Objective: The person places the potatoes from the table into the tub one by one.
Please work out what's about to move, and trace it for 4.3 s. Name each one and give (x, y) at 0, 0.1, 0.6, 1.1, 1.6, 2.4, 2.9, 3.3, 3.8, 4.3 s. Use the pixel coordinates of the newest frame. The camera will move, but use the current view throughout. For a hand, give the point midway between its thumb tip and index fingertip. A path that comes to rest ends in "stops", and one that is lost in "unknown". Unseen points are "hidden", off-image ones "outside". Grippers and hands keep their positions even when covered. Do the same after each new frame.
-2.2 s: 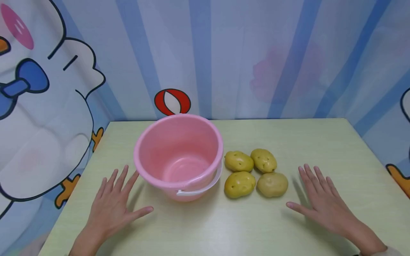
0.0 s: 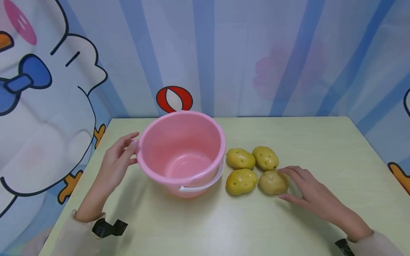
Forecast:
left hand: (144, 137) (145, 136) (148, 134) (149, 132) stops
right hand: (272, 179) (271, 179) (268, 178) (267, 178) (265, 179) (266, 180) (265, 182) (267, 183) (266, 185) (266, 186)

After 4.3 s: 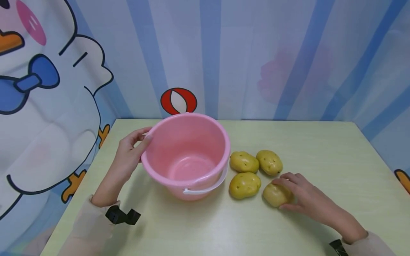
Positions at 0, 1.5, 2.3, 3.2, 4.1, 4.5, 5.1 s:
pale tan potato: (278, 194) (287, 184) (290, 159) (274, 137) (240, 127) (229, 127) (216, 126)
right hand: (270, 190) (276, 180) (280, 158) (266, 138) (235, 129) (224, 130) (212, 130)

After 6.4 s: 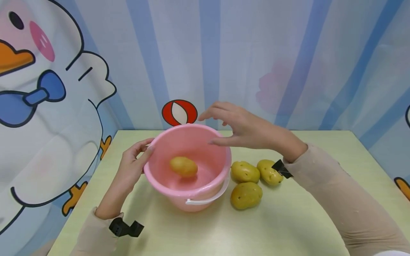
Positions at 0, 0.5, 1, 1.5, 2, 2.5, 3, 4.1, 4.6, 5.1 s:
right hand: (204, 133) (210, 133) (216, 133) (225, 132) (233, 133) (241, 137) (247, 143) (256, 158) (257, 164) (257, 167)

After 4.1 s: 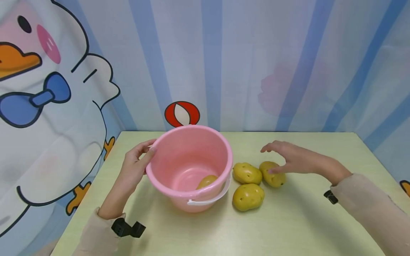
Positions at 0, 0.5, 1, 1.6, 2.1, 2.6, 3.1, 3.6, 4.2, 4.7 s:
yellow potato with dark eyes: (272, 174) (272, 174) (272, 174) (271, 173) (270, 173) (270, 173) (269, 172) (272, 168) (275, 164) (279, 161)
right hand: (259, 160) (260, 165) (260, 169) (259, 171) (259, 171) (258, 171) (258, 170) (261, 167) (264, 164) (266, 161)

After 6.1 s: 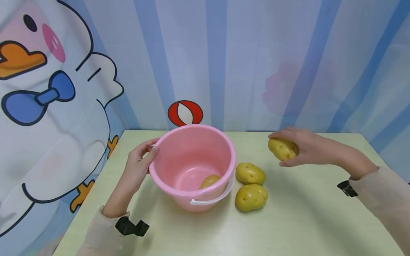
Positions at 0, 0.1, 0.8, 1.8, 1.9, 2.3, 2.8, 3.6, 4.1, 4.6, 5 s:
yellow potato with dark eyes: (283, 149) (282, 148) (271, 141) (243, 133) (238, 133) (219, 136) (204, 140) (186, 177) stops
right hand: (268, 150) (266, 149) (255, 144) (231, 138) (227, 138) (210, 142) (197, 144) (199, 142) (205, 140) (210, 139) (216, 136)

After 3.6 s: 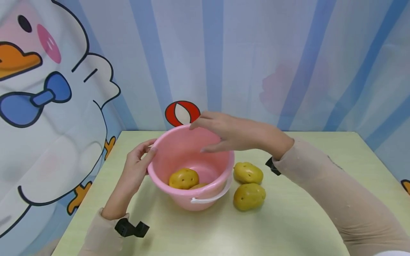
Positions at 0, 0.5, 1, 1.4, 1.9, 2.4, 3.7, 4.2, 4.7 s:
right hand: (197, 142) (203, 140) (208, 138) (214, 135) (223, 135) (232, 138) (235, 166) (235, 168) (235, 169)

